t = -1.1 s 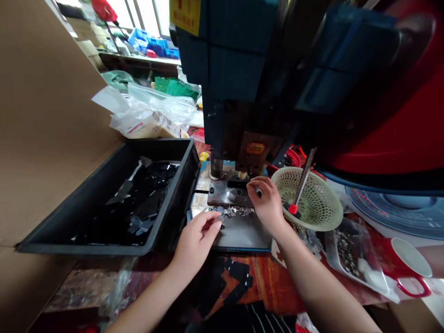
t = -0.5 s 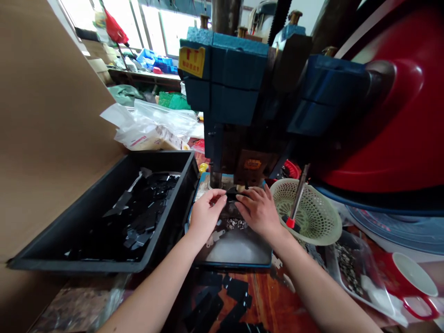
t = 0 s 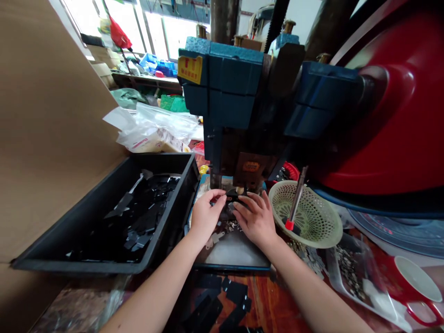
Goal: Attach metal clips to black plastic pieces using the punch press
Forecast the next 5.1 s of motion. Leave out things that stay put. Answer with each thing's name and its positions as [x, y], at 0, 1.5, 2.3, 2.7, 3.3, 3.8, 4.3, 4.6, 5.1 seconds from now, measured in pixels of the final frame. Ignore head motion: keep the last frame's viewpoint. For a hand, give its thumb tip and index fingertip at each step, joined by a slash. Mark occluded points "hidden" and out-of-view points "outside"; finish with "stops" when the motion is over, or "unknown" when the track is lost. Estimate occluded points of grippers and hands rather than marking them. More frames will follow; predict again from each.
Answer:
flat black plastic piece: [233, 195] [230, 197] [235, 198] [235, 198] [274, 202] [288, 224] stops
flat black plastic piece: hidden hidden hidden [210, 307] [210, 296] [210, 287] [216, 246] [220, 228] [224, 229]
left hand: [224, 196]/[225, 193] [230, 196]/[231, 194] [215, 221]/[219, 220] [198, 327]/[208, 296] [211, 307]/[212, 294] [205, 298]/[210, 296] [209, 249]/[212, 242] [212, 234]/[214, 223] [216, 236]/[218, 221]
right hand: [235, 212]/[233, 205] [240, 208]/[237, 199] [300, 228]/[279, 224] [295, 223]/[273, 225] [268, 200]/[269, 204] [243, 230]/[241, 233] [241, 202]/[239, 203] [241, 207]/[237, 199] [240, 228]/[234, 223]

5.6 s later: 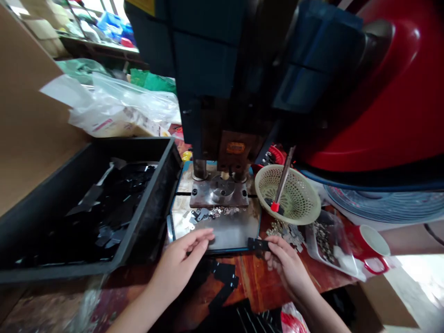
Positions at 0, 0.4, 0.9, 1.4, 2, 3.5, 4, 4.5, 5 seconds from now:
pale green plastic basket: [287, 194] [287, 194] [287, 194] [287, 194] [287, 194] [287, 194] [287, 194] [296, 189] [302, 189]
flat black plastic piece: [259, 244] [279, 204] [279, 204] [279, 204] [279, 204] [279, 204] [279, 204] hidden hidden
pile of flat metal clips: [288, 235] [288, 235] [288, 235] [288, 235] [293, 243] [328, 265] [323, 275] [314, 267] [320, 273]
left hand: [208, 240]/[213, 231] [210, 251]/[213, 242] [205, 256]/[208, 248] [212, 265]/[216, 256] [240, 280]/[247, 274] [288, 230]/[288, 215] [291, 257]/[285, 236] [299, 203]/[298, 204] [303, 198]/[304, 199]
right hand: [268, 242]/[266, 242] [294, 236]/[299, 231] [301, 233]/[303, 226] [297, 230]/[294, 224] [274, 234]/[277, 223] [269, 237]/[268, 218] [278, 229]/[281, 216] [273, 218]/[281, 207] [274, 221]/[282, 210]

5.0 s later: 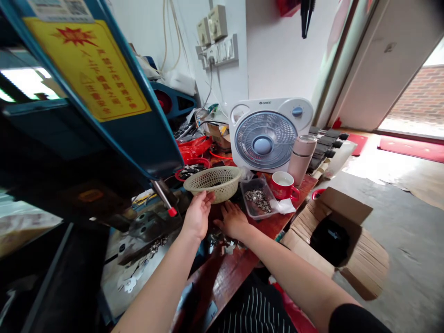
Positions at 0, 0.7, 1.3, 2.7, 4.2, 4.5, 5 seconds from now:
pile of flat metal clips: [226, 241] [224, 239] [222, 240] [225, 240] [221, 245] [220, 241] [216, 241]
left hand: [205, 192]/[207, 192] [204, 194]/[206, 191] [198, 188]/[198, 186] [197, 189]/[195, 185] [225, 251]/[218, 234] [224, 263]/[220, 244] [211, 296]/[217, 276]
right hand: [214, 221]/[223, 206] [215, 216]/[220, 201] [215, 217]/[224, 203] [211, 213]/[217, 200] [220, 247]/[211, 229] [220, 244]/[212, 239] [215, 241]/[214, 240]

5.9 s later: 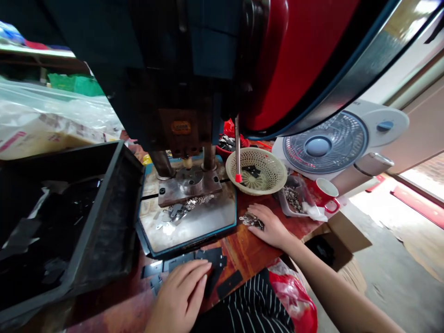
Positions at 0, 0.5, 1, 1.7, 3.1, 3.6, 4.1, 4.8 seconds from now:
left hand: [202, 281]/[210, 267] [242, 272]/[251, 265] [234, 275]/[243, 266] [250, 288]/[259, 289] [258, 281]/[265, 273] [250, 235]/[251, 225] [251, 231]/[251, 223] [237, 213]/[243, 214]
right hand: [252, 227]/[248, 212] [255, 226]/[251, 224] [274, 245]/[273, 250] [268, 220]/[264, 215] [246, 226]/[243, 213] [246, 219]/[250, 216] [251, 206]/[259, 212] [242, 211]/[246, 223]

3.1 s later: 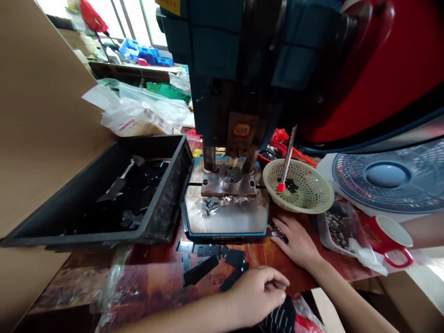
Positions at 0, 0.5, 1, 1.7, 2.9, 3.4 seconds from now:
pile of flat metal clips: [279, 233] [281, 230] [283, 233] hidden [291, 237] [291, 237]
handful of small metal clips: hidden hidden hidden [272, 231] [207, 206] [210, 211]
left hand: [283, 299]/[292, 294] [279, 247]/[281, 237] [281, 244]/[281, 236] [270, 220]/[278, 223] [185, 193]/[190, 183] [180, 190]/[188, 179]
right hand: [275, 237]/[274, 222] [276, 230]/[281, 228] [285, 218]/[292, 228] [278, 219]/[278, 233] [225, 187]/[214, 186] [229, 207]/[221, 204]

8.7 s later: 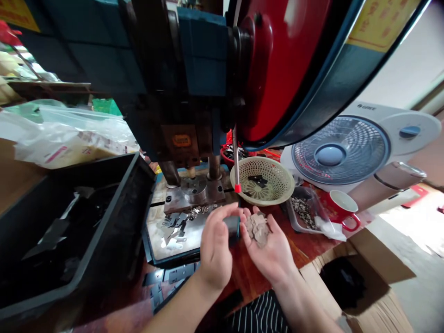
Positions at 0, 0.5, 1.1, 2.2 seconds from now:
pile of flat metal clips: [257, 228] [260, 224] [223, 235] [279, 224]
left hand: [232, 226]/[243, 212] [237, 234]/[244, 235] [213, 227]/[216, 217] [279, 266]/[282, 260]
right hand: [266, 215]/[258, 208] [265, 207]/[257, 204] [228, 218]/[229, 215] [280, 208]/[279, 205]

